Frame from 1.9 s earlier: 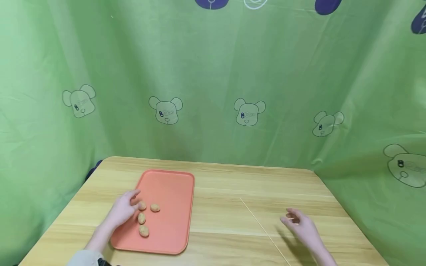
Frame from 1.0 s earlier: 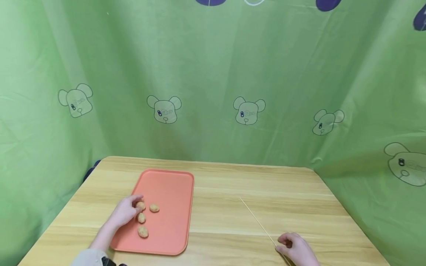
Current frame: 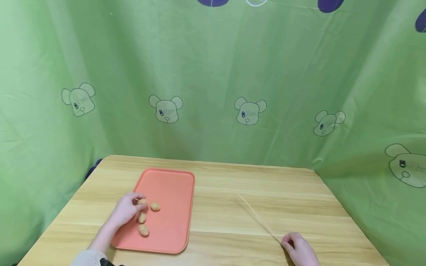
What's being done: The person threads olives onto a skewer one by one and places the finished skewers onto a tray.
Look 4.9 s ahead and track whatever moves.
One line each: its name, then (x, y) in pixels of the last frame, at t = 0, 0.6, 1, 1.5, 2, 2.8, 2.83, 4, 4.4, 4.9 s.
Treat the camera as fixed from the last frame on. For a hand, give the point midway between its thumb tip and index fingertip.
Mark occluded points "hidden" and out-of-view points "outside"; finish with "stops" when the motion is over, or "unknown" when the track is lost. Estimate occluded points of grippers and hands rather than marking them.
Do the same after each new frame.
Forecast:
thin wooden skewer: (265, 225) (256, 218) (249, 217) (240, 217) (229, 221) (227, 222) stops
tan olive: (142, 203) (156, 199) (164, 200) (171, 202) (178, 203) (182, 204) (182, 204) (183, 204) (183, 205) (183, 208)
left hand: (158, 199) (173, 195) (182, 197) (187, 200) (194, 202) (195, 202) (195, 202) (196, 204) (196, 203) (197, 207)
right hand: (292, 241) (286, 235) (282, 231) (275, 232) (267, 232) stops

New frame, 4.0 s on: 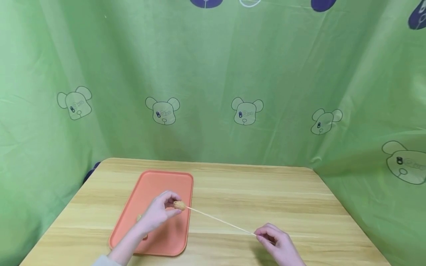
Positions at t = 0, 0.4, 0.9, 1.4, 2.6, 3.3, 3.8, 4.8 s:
tan olive: (180, 205) (180, 206) (181, 209) (181, 209) (184, 211) (185, 206) (184, 205) (189, 210)
left hand: (193, 205) (194, 205) (194, 208) (195, 210) (196, 210) (199, 205) (198, 203) (203, 205)
right hand: (265, 234) (265, 234) (264, 234) (262, 233) (257, 230) (266, 230) stops

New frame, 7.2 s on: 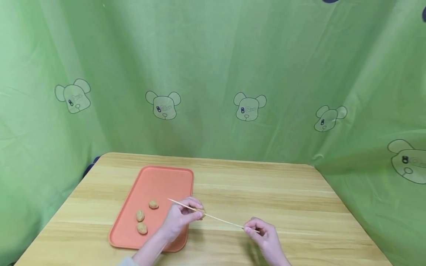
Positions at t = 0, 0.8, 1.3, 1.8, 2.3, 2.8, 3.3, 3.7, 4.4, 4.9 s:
thin wooden skewer: (214, 217) (210, 217) (209, 216) (207, 215) (207, 215) (206, 216) (207, 215) (209, 216) (211, 215) (224, 207)
tan olive: (200, 213) (201, 214) (203, 214) (205, 215) (208, 217) (210, 219) (211, 218) (214, 219) (217, 218) (227, 212)
left hand: (213, 210) (213, 212) (215, 213) (218, 213) (220, 215) (223, 217) (224, 216) (227, 215) (228, 216) (212, 212)
right hand: (255, 227) (252, 226) (250, 226) (249, 224) (248, 226) (246, 227) (247, 225) (245, 226) (247, 224) (258, 219)

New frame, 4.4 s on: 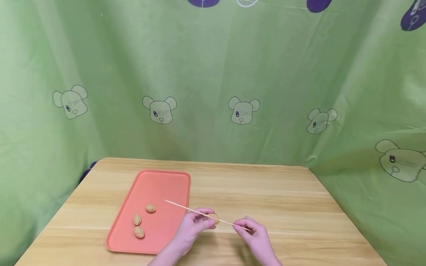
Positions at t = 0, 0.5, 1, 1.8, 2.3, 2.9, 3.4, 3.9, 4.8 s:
thin wooden skewer: (208, 216) (220, 208) (223, 209) (227, 211) (228, 212) (228, 214) (229, 215) (229, 222) (232, 222)
tan olive: (213, 219) (224, 213) (225, 214) (229, 216) (229, 216) (230, 218) (232, 220) (233, 227) (236, 227)
tan olive: (150, 208) (150, 208) (150, 208) (150, 208) (151, 210) (155, 208) (165, 200) (181, 204) (182, 205)
left hand: (224, 216) (208, 214) (175, 203) (164, 202) (164, 206) (170, 203) (180, 195) (192, 199) (194, 203)
right hand: (243, 224) (253, 219) (255, 220) (259, 223) (258, 223) (260, 225) (261, 225) (263, 231) (267, 231)

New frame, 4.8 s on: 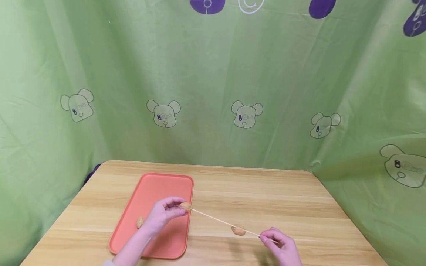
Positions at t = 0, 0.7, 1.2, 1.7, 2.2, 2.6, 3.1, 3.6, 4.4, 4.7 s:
thin wooden skewer: (234, 226) (236, 227) (237, 228) (236, 228) (233, 230) (232, 230) (230, 229) (231, 227) (227, 226) (225, 226)
tan olive: (238, 231) (241, 232) (241, 233) (240, 234) (238, 234) (236, 234) (235, 233) (235, 233) (231, 232) (229, 231)
tan olive: (185, 207) (187, 207) (187, 208) (189, 212) (191, 215) (192, 216) (192, 217) (195, 213) (198, 217) (200, 218)
left hand: (197, 206) (199, 207) (199, 207) (200, 210) (203, 212) (203, 213) (203, 213) (206, 209) (209, 213) (210, 214)
right hand: (270, 236) (272, 237) (273, 238) (273, 238) (269, 239) (268, 239) (266, 238) (266, 238) (262, 237) (260, 237)

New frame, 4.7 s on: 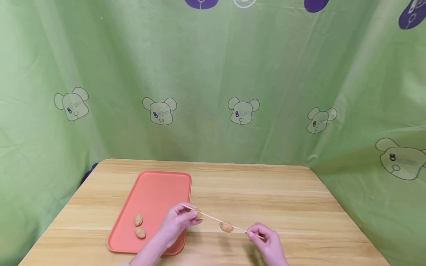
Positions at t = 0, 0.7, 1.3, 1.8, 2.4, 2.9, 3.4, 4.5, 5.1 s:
thin wooden skewer: (223, 222) (218, 220) (216, 220) (215, 219) (214, 219) (218, 215) (225, 213) (234, 214) (235, 215)
tan olive: (226, 227) (221, 226) (219, 225) (218, 224) (218, 224) (222, 221) (228, 218) (237, 219) (238, 221)
tan olive: (197, 214) (200, 217) (202, 217) (204, 217) (206, 218) (209, 214) (216, 211) (224, 212) (225, 213)
left hand: (207, 210) (211, 213) (213, 214) (214, 214) (216, 215) (216, 209) (197, 209) (152, 219) (156, 227)
right hand: (257, 232) (252, 231) (250, 231) (249, 229) (247, 229) (251, 226) (257, 225) (266, 227) (268, 228)

